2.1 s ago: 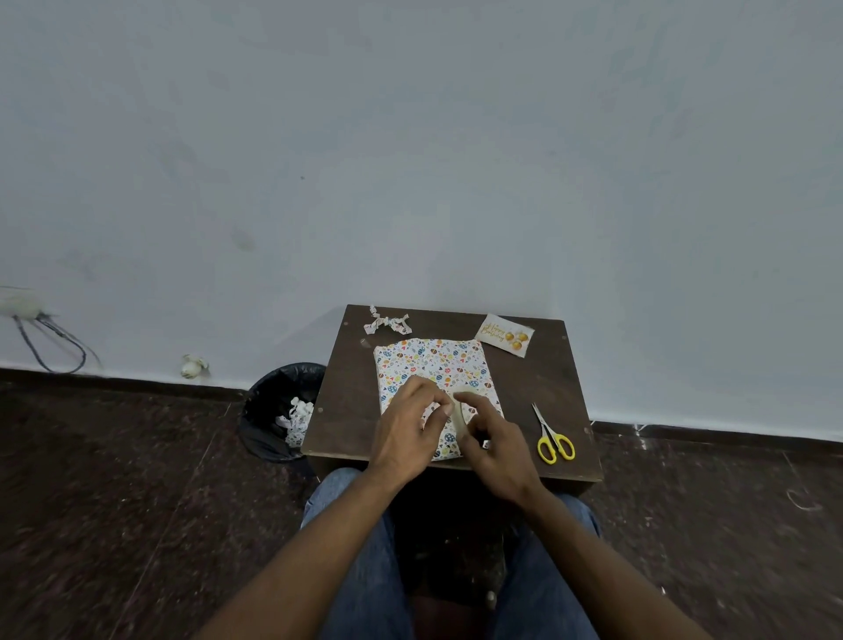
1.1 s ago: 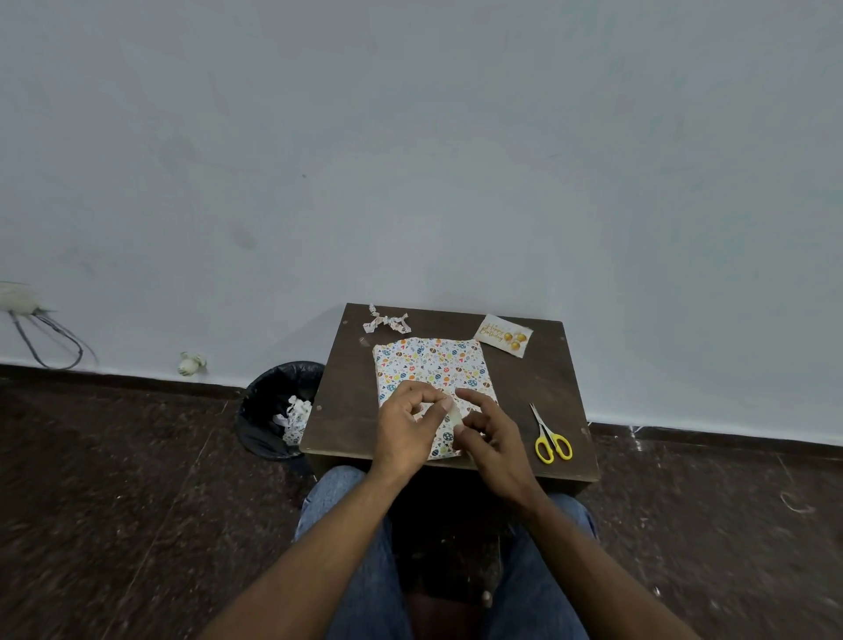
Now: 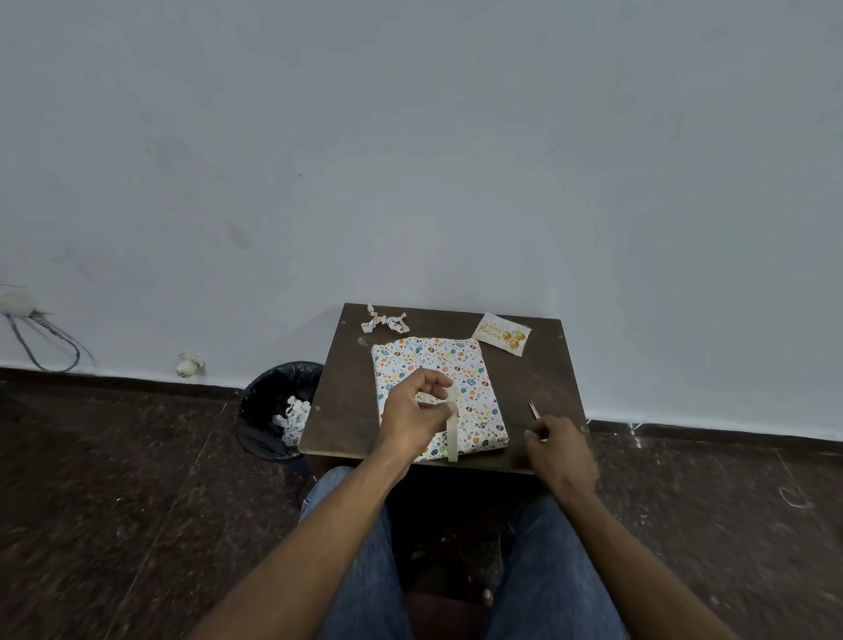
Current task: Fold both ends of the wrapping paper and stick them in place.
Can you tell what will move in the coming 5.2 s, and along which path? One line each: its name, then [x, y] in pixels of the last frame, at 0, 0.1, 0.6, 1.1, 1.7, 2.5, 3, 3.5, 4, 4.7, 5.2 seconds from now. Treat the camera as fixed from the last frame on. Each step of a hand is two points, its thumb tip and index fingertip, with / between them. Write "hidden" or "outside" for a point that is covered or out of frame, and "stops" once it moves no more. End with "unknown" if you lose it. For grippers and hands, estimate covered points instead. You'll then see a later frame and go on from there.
roll of clear tape: [452, 425] [454, 425] [451, 431] [450, 427] [444, 430] [450, 442] [449, 442] [448, 430] [455, 425] [461, 406] [521, 391]
yellow-handled scissors: [544, 431] [546, 434] [543, 439] [525, 411] [494, 434] [487, 428] [487, 432] [535, 431] stops
left hand: [452, 404]/[452, 387] [453, 404]/[453, 387] [451, 405]/[455, 390] [447, 404]/[455, 388] [440, 405]/[449, 389] [448, 410]/[455, 394] [446, 412]/[454, 393] [443, 404]/[449, 381] [450, 397]/[440, 370] [453, 401]/[425, 367] [434, 412]/[434, 387]
right hand: [530, 431]/[528, 431] [545, 441]/[554, 443] [546, 449]/[564, 449] [530, 416]/[513, 425] [491, 446]/[498, 444] [490, 443]/[497, 437] [490, 446]/[497, 443] [529, 438]/[553, 459] [539, 447]/[546, 454] [451, 433]/[463, 434] [510, 411]/[517, 408]

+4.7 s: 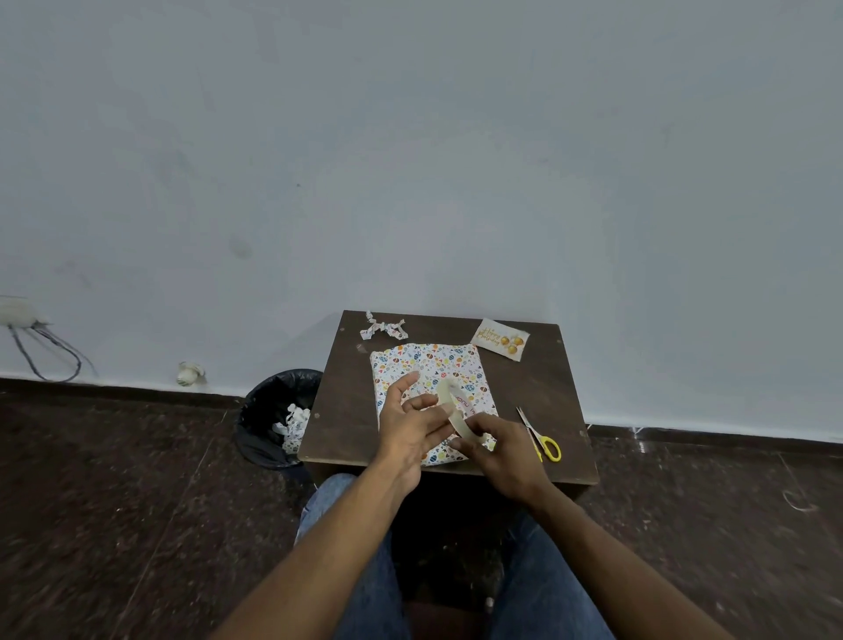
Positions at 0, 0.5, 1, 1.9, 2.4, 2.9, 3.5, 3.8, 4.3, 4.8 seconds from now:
roll of clear tape: [458, 412] [519, 396] [534, 398] stops
left hand: [451, 408]/[422, 374] [432, 418]/[432, 393] [429, 425]/[435, 403] [419, 435]/[433, 410] [409, 444]/[417, 402] [398, 476]/[412, 450] [389, 472]/[407, 450] stops
right hand: [449, 439]/[462, 440] [508, 417]/[515, 413] [524, 412]/[523, 405] [433, 410]/[437, 421] [437, 426]/[437, 429] [436, 417]/[444, 428] [415, 440]/[429, 447] [415, 444]/[424, 447] stops

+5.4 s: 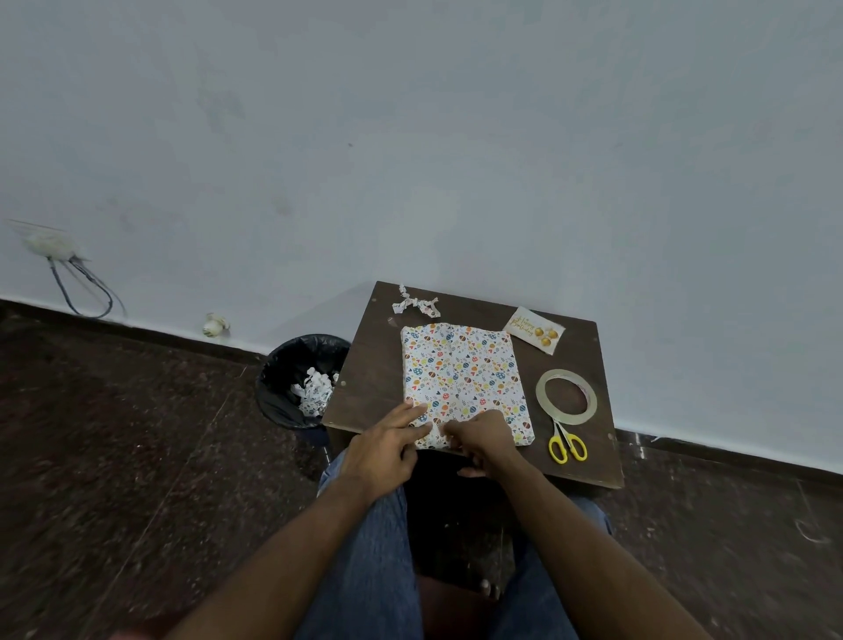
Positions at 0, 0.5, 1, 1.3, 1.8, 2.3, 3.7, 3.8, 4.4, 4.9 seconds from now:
roll of clear tape: [566, 396] [566, 396] [566, 396] [566, 394] [560, 385] [485, 385] [483, 397] [481, 398] [474, 416] [471, 417]
left hand: [407, 442]/[431, 424] [408, 443]/[432, 425] [413, 440]/[427, 427] [415, 441]/[427, 433] [421, 428]/[429, 418] [467, 373]/[479, 385] [448, 387]/[452, 394] [445, 387]/[449, 395] [472, 394]/[473, 389] [471, 389]/[477, 385]
right hand: [441, 429]/[452, 444] [436, 415]/[452, 438] [449, 433]/[468, 450] [550, 402]/[549, 401] [557, 405]/[554, 407] [472, 416]/[471, 407] [468, 427]/[470, 423] [470, 425]/[471, 423] [470, 413]/[469, 383] [467, 423]/[468, 385]

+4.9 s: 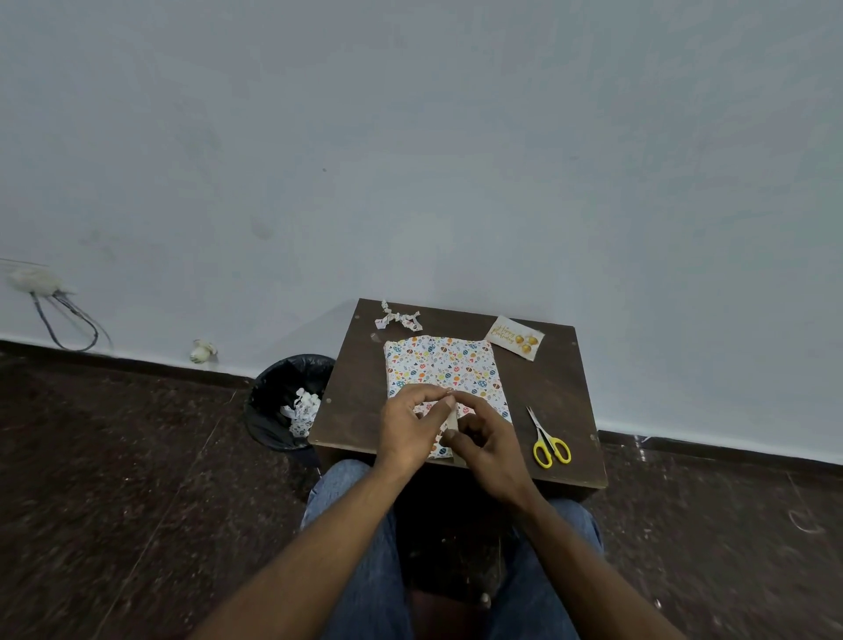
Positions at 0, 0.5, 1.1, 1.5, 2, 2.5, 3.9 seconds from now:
roll of clear tape: [452, 425] [464, 430] [450, 438] [452, 441] [448, 439] [446, 450] [459, 431]
yellow-handled scissors: [547, 441] [547, 441] [547, 441] [545, 441] [524, 409] [491, 440] [546, 437]
left hand: [450, 398]/[454, 394] [465, 409]/[465, 409] [455, 406]/[455, 397] [453, 408]/[460, 396] [449, 405]/[458, 394] [451, 417]/[461, 402] [458, 403]/[447, 365]
right hand: [447, 432]/[446, 394] [456, 423]/[457, 393] [537, 435]/[533, 429] [539, 451]/[563, 457] [525, 419]/[526, 431] [496, 447]/[511, 448] [545, 454]/[562, 472]

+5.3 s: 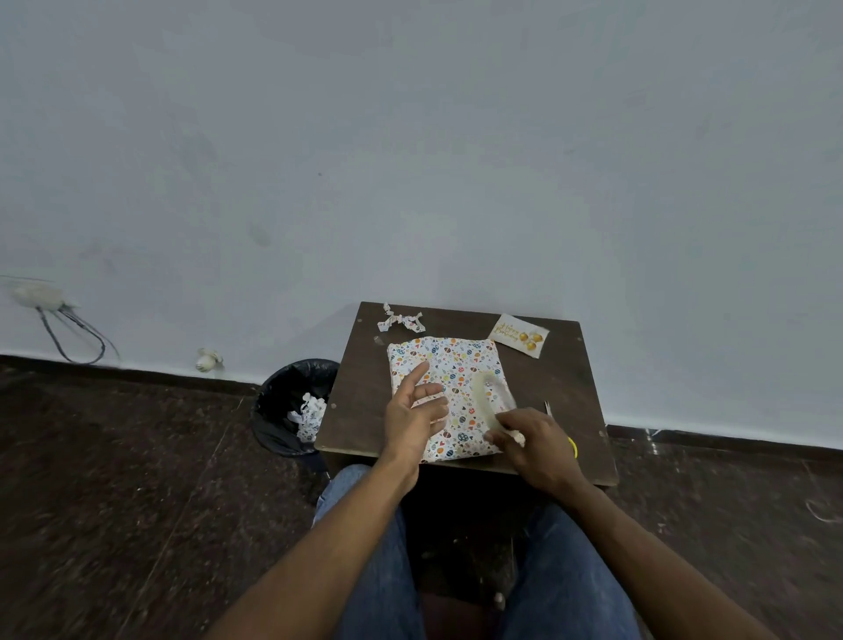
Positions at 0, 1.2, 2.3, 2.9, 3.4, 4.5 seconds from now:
roll of clear tape: [495, 402] [552, 396] stops
left hand: [445, 406]/[431, 364] [437, 439]/[450, 396] [415, 435]/[404, 414] stops
right hand: [485, 431]/[497, 436] [452, 392]/[450, 403] [430, 433]/[436, 447] [421, 443]/[429, 449] [415, 435]/[426, 449] [493, 422]/[499, 428]

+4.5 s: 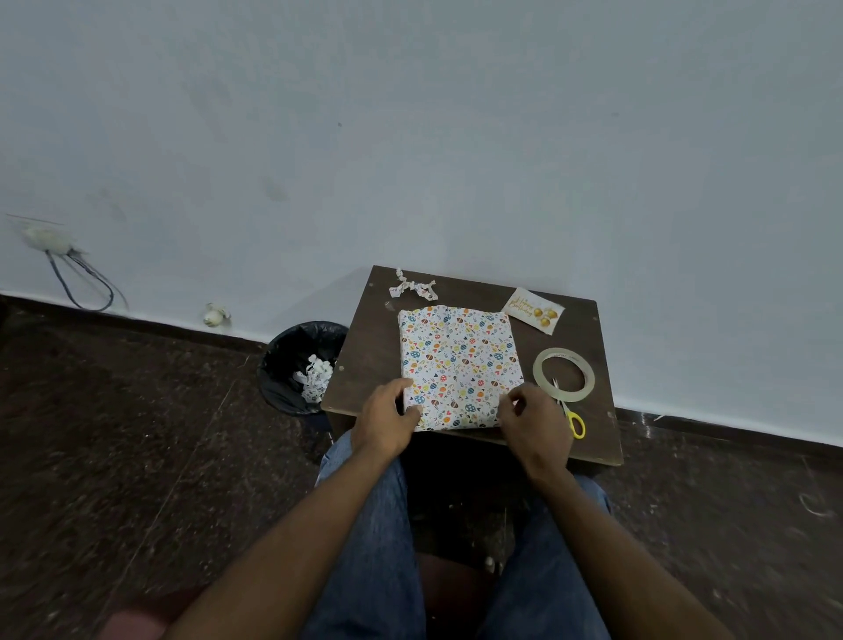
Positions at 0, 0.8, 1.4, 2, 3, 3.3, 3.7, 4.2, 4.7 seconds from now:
roll of clear tape: [564, 375] [564, 375] [566, 372] [544, 366] [507, 398] [503, 401] [504, 405] [510, 412] [512, 406]
left hand: [418, 405]/[409, 379] [437, 413]/[446, 387] [495, 419]/[484, 394] [490, 394]/[483, 388] [475, 388]/[479, 398] [484, 382]/[484, 388] [498, 388]/[498, 380] [499, 382]/[503, 378] [509, 377]/[513, 372]
right hand: [503, 395]/[509, 403] [484, 424]/[503, 394] [547, 400]/[545, 391] [539, 394]/[540, 386] [495, 425]/[499, 420] [494, 419]/[504, 398] [500, 417]/[499, 387] [500, 409]/[499, 380] [502, 404]/[512, 375]

